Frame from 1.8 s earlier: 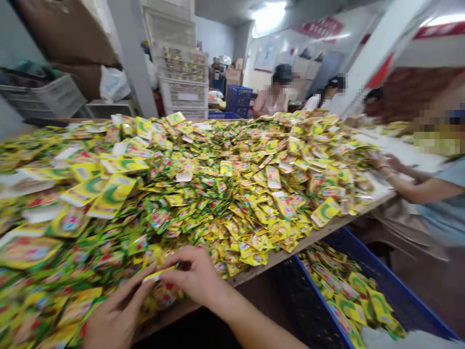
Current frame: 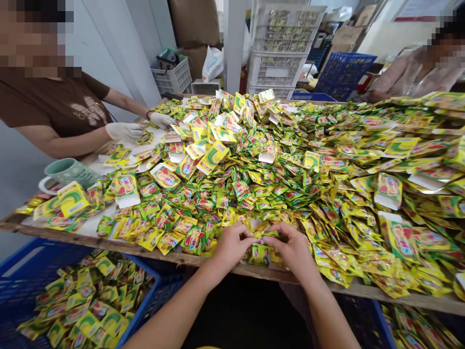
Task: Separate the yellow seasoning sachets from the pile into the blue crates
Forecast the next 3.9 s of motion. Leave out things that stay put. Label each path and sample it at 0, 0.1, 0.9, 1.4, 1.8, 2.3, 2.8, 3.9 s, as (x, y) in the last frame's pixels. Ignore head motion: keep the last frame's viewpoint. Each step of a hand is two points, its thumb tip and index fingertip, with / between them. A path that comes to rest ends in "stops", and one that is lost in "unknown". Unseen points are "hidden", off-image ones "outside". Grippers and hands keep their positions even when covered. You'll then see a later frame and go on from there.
small yellow carton: (213, 157) (213, 157) (213, 157) (217, 162) (257, 226) (266, 222) (253, 242) (255, 244)
bunch of green and yellow sachets: (270, 236) (288, 232) (266, 231) (275, 230) (270, 236) (312, 216) (265, 229) hidden
left hand: (253, 239)/(251, 241) (251, 230)/(247, 238) (240, 194)/(241, 194) (205, 175)/(208, 166) (255, 219)/(257, 210) (270, 225)/(262, 222) (263, 246)/(255, 241) (264, 251)/(263, 239)
right hand: (267, 234)/(273, 233) (276, 230)/(283, 228) (261, 235)/(259, 231) (271, 225)/(268, 221) (268, 227)/(260, 224) (308, 218)/(311, 211) (265, 231)/(260, 228) (261, 244)/(255, 249)

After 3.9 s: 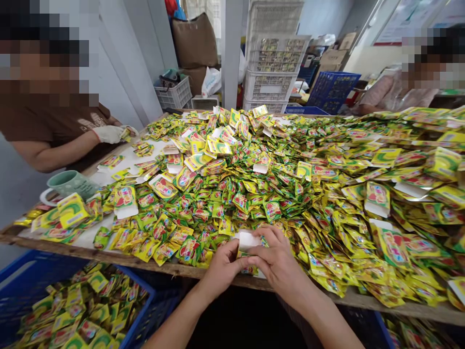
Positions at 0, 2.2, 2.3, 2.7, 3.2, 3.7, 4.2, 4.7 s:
small yellow carton: (262, 162) (262, 162) (262, 162) (262, 162) (259, 154) (215, 179) (215, 177) (243, 238)
bunch of green and yellow sachets: hidden hidden hidden (246, 189) (253, 190) (278, 210) (274, 229) (267, 234)
right hand: (253, 251)/(248, 256) (247, 184)/(253, 184) (245, 186)/(250, 186) (245, 188)/(252, 188) (247, 189)/(252, 193) (278, 208)/(277, 207) (269, 226)/(268, 224) (265, 231)/(263, 229)

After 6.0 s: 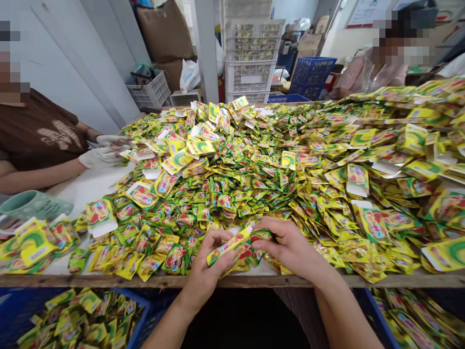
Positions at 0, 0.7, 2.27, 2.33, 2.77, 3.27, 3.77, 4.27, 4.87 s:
small yellow carton: (230, 245) (237, 251) (238, 257) (238, 256) (239, 253) hidden hidden hidden hidden
small yellow carton: (165, 184) (165, 184) (165, 184) (165, 184) (165, 184) (165, 184) (165, 184) (162, 176) (225, 239)
bunch of green and yellow sachets: hidden hidden hidden hidden hidden (254, 244) (233, 245) (238, 256) (259, 233)
left hand: (231, 249)/(229, 240) (246, 255)/(245, 244) (237, 245)/(241, 241) (237, 247)/(241, 241) (232, 250)/(234, 239) (96, 343)/(103, 327) (154, 220)/(158, 222) (164, 183)/(158, 178) (228, 244)/(224, 236)
right hand: (253, 242)/(249, 240) (239, 248)/(237, 248) (239, 246)/(241, 244) (240, 248)/(241, 244) (258, 247)/(251, 243) (258, 248)/(255, 243) (236, 248)/(227, 241) (240, 262)/(236, 252) (256, 236)/(257, 228)

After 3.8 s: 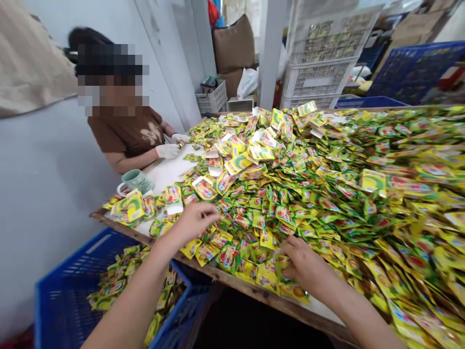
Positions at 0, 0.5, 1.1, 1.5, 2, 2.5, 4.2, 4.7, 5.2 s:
small yellow carton: (225, 181) (223, 176) (285, 258) (286, 273) (286, 269) (287, 273) (212, 302) hidden hidden
bunch of green and yellow sachets: (286, 266) (293, 281) (334, 267) (309, 264) hidden hidden hidden hidden hidden
bunch of green and yellow sachets: hidden hidden hidden hidden hidden hidden (308, 258) (278, 277) (278, 276)
left hand: (219, 216)/(221, 218) (224, 182)/(219, 177) (289, 264)/(283, 254) (291, 277)/(289, 269) (294, 277)/(292, 275) (282, 274)/(290, 266) (219, 281)/(222, 272) (217, 295)/(219, 298) (267, 282)/(270, 286)
right hand: (289, 270)/(280, 259) (295, 289)/(291, 275) (330, 268)/(330, 259) (310, 268)/(303, 259) (302, 271)/(292, 277) (300, 279)/(292, 270) (317, 240)/(313, 241) (276, 265)/(273, 266) (286, 278)/(282, 275)

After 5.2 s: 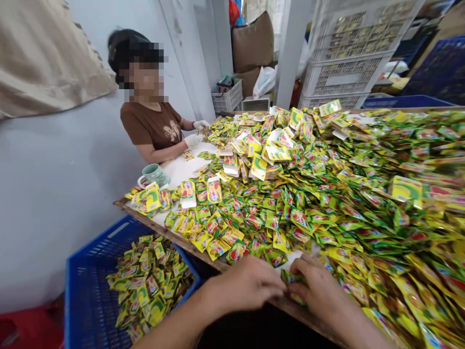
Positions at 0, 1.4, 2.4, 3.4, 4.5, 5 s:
small yellow carton: (214, 191) (301, 273) (301, 285) (296, 281) (231, 286) hidden
bunch of green and yellow sachets: (291, 281) (318, 274) hidden hidden hidden hidden
bunch of green and yellow sachets: hidden hidden hidden hidden (298, 223) (322, 294)
left hand: (279, 285)/(283, 289) (321, 291)/(316, 274) (302, 293)/(308, 274) (305, 272)/(304, 269) (236, 264)/(239, 262) (237, 282)/(238, 284)
right hand: (299, 284)/(295, 281) (319, 277)/(312, 269) (307, 288)/(301, 272) (307, 274)/(305, 271) (296, 223)/(299, 214) (322, 286)/(323, 282)

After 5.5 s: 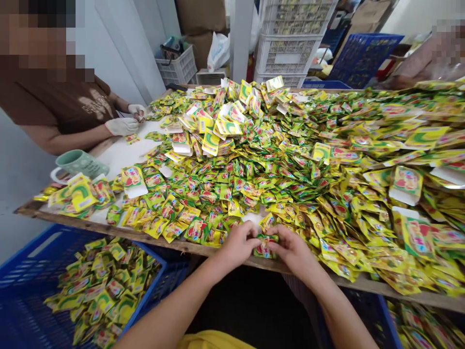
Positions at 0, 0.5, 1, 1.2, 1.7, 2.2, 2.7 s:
small yellow carton: (211, 143) (211, 143) (211, 143) (211, 143) (216, 143) (260, 240) (261, 242)
bunch of green and yellow sachets: (264, 246) (260, 228) (254, 225) (261, 227) (269, 229) (275, 224) (270, 226)
left hand: (258, 244)/(255, 242) (250, 224)/(246, 225) (255, 229)/(249, 225) (237, 203)/(239, 198) (224, 152)/(224, 145) (264, 239)/(264, 234) (265, 242)/(267, 241)
right hand: (267, 244)/(266, 238) (270, 227)/(273, 225) (253, 227)/(256, 224) (260, 229)/(260, 225) (272, 233)/(272, 229) (273, 228)/(266, 219) (277, 231)/(269, 225)

